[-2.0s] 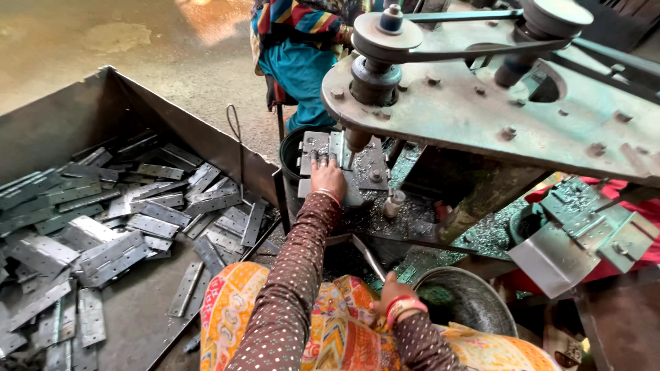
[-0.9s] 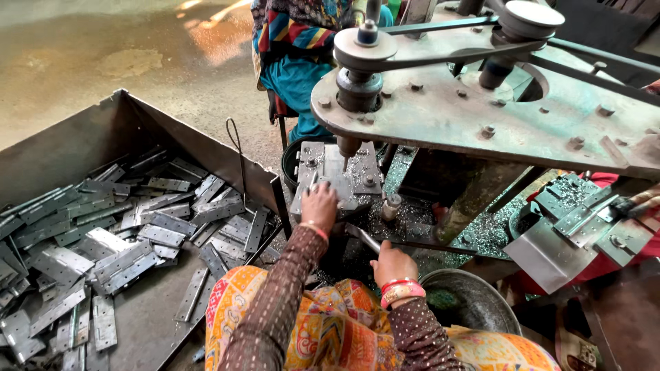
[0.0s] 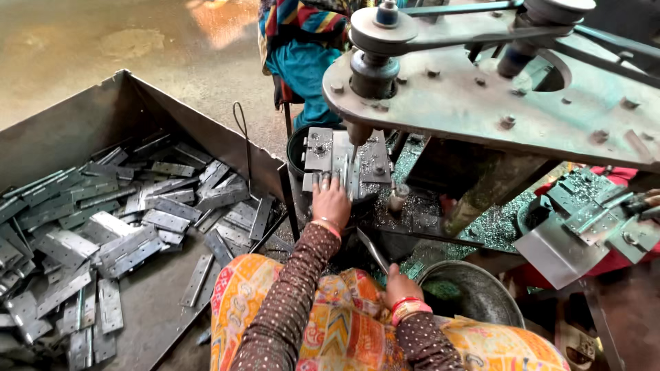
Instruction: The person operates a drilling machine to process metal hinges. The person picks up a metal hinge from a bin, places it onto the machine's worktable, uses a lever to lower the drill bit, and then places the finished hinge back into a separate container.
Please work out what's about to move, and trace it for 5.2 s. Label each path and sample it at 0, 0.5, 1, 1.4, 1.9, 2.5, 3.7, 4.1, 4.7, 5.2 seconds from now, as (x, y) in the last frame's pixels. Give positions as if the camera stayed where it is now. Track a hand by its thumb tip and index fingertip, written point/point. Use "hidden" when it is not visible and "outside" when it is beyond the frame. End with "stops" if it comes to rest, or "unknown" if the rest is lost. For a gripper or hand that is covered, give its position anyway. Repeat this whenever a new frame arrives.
metal drill feed lever: (372, 250) (372, 258) (370, 247) (372, 235) (371, 255) (376, 236) (379, 240) (377, 238) (376, 245) (375, 245)
steel hinge: (345, 175) (343, 172) (343, 161) (342, 155) stops
steel hinge: hidden hidden hidden hidden hidden (86, 319) (123, 296) (124, 296) (168, 268) (322, 185)
left hand: (343, 203)/(339, 195) (345, 191)/(339, 187) (346, 187)/(341, 184) (342, 186)/(337, 182) (336, 190)/(333, 190) (106, 335)/(78, 334) (173, 296)/(153, 289) (137, 301)/(109, 306) (164, 270)/(143, 271) (310, 185)/(306, 177)
right hand: (379, 296)/(394, 277) (383, 295)/(396, 278) (379, 285)/(393, 266) (377, 268)/(396, 252) (376, 281)/(390, 264) (395, 265)/(402, 255) (397, 267)/(401, 256) (396, 265)/(400, 254) (390, 266)/(394, 253) (386, 267)/(390, 251)

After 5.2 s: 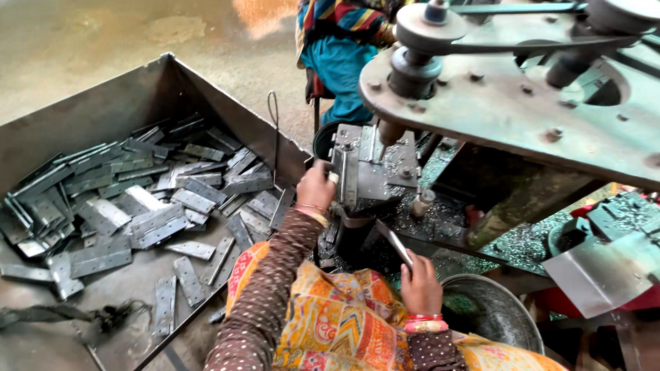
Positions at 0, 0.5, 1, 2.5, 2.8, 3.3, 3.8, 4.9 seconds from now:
steel hinge: (344, 175) (370, 188) (370, 178) (371, 152) (371, 151) (371, 148) (371, 154) (361, 160)
left hand: (332, 174)/(329, 166) (377, 209)/(365, 198) (367, 199)/(362, 195) (372, 187)/(368, 181) (367, 183)/(364, 175) (367, 174)/(364, 173) (375, 183)/(362, 167) (372, 170)/(365, 168)
right hand: (403, 265)/(409, 250) (402, 266)/(406, 252) (399, 269)/(417, 268) (393, 299)/(414, 281) (397, 262)/(422, 253) (397, 287)/(417, 269) (399, 272)/(411, 250) (402, 265)/(415, 243)

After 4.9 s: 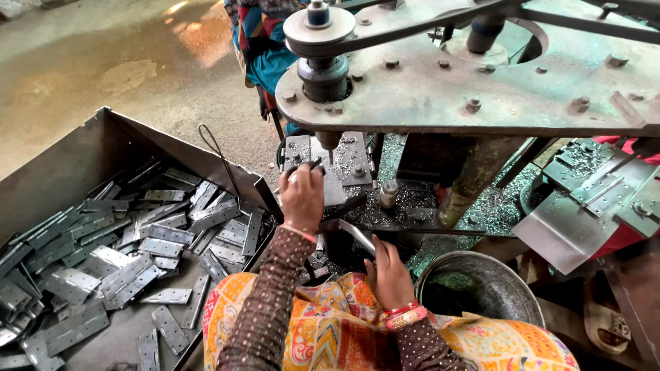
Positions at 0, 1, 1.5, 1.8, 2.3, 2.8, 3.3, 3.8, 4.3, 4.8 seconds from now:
metal drill feed lever: (358, 236) (362, 253) (363, 238) (365, 255) (361, 251) (364, 262) (361, 245) (364, 246) (355, 244) (359, 245)
steel hinge: (306, 168) (325, 181) (323, 170) (323, 171) (323, 161) (322, 160) (320, 154) stops
steel hinge: (148, 350) (148, 350) (148, 350) (148, 350) (148, 350) (148, 350) (148, 350) (151, 349) (152, 326) (290, 181)
left hand: (322, 175)/(314, 174) (325, 198)/(317, 187) (323, 193)/(319, 187) (322, 197)/(320, 194) (326, 193)/(326, 189) (319, 182)/(319, 180) (216, 270)/(205, 264) (158, 362)/(141, 353) (150, 334)/(138, 328) (287, 189)/(291, 177)
right hand: (368, 261)/(376, 237) (387, 282)/(393, 276) (373, 268)/(387, 260) (373, 291)/(390, 274) (371, 299)/(389, 277) (375, 304)/(391, 283) (372, 270)/(383, 255) (382, 272)/(387, 259) (369, 267)/(376, 248) (371, 270)/(376, 249)

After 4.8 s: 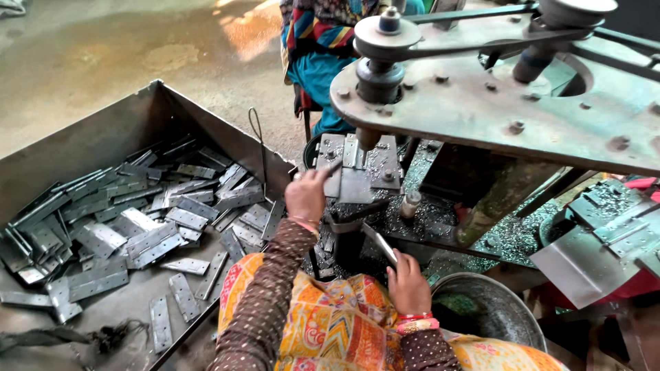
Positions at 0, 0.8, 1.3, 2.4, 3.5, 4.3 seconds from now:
steel hinge: (327, 170) (356, 191) (352, 181) (354, 169) (352, 151) (348, 169)
left hand: (321, 178)/(327, 167) (363, 212)/(352, 199) (349, 202)/(346, 193) (354, 196)/(349, 190) (349, 172)/(346, 175) (361, 178)/(349, 177)
right hand: (388, 269)/(396, 250) (388, 268)/(395, 249) (390, 270)/(400, 253) (387, 286)/(407, 271) (383, 286)/(401, 273) (384, 269)/(395, 249)

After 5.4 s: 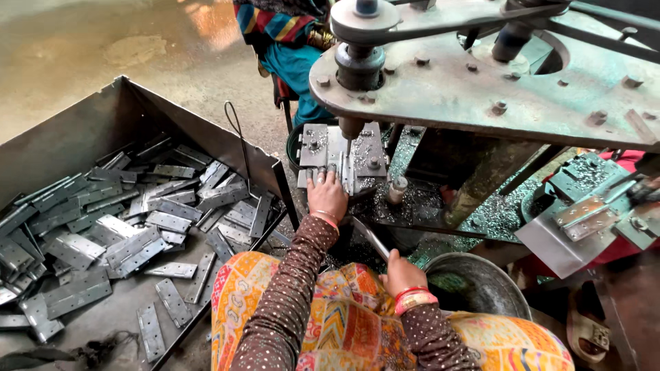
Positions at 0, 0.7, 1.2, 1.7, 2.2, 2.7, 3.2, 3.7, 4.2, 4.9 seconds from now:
steel hinge: (341, 172) (343, 171) (340, 158) (342, 162) (341, 153) (339, 149) (336, 144) stops
steel hinge: (173, 303) (173, 303) (173, 303) (173, 303) (173, 303) (173, 303) (173, 303) (175, 298) (171, 295) (328, 180)
left hand: (346, 194)/(336, 183) (341, 191)/(336, 184) (343, 182)/(339, 176) (341, 189)/(337, 188) (343, 183)/(339, 182) (338, 174)/(336, 171) (276, 229)/(270, 219) (182, 299)/(167, 298) (170, 305)/(154, 300) (328, 189)/(312, 177)
right hand: (381, 279)/(396, 265) (383, 290)/(401, 270) (382, 278)/(402, 262) (379, 294)/(397, 274) (382, 289)/(398, 271) (379, 278)/(399, 266) (380, 261)/(395, 247) (393, 256)/(401, 244) (386, 251)/(395, 241) (382, 257)/(388, 238)

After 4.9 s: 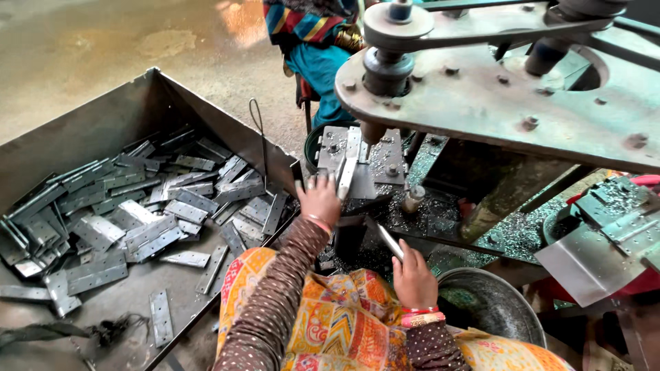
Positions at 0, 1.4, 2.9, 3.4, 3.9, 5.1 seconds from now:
metal drill feed lever: (388, 239) (381, 251) (382, 241) (384, 238) (388, 235) (381, 240)
steel hinge: (344, 177) (355, 164) (354, 147) (357, 167) (364, 190) (355, 180)
left hand: (344, 186)/(328, 173) (356, 186)/(351, 180) (352, 181)/(349, 179) (360, 199)/(348, 175) (351, 210)/(353, 196) (355, 200)/(348, 188)
right hand: (394, 258)/(402, 240) (395, 283)/(406, 276) (391, 269)/(406, 253) (391, 256)/(398, 241) (392, 250)/(401, 235) (389, 263)/(401, 253)

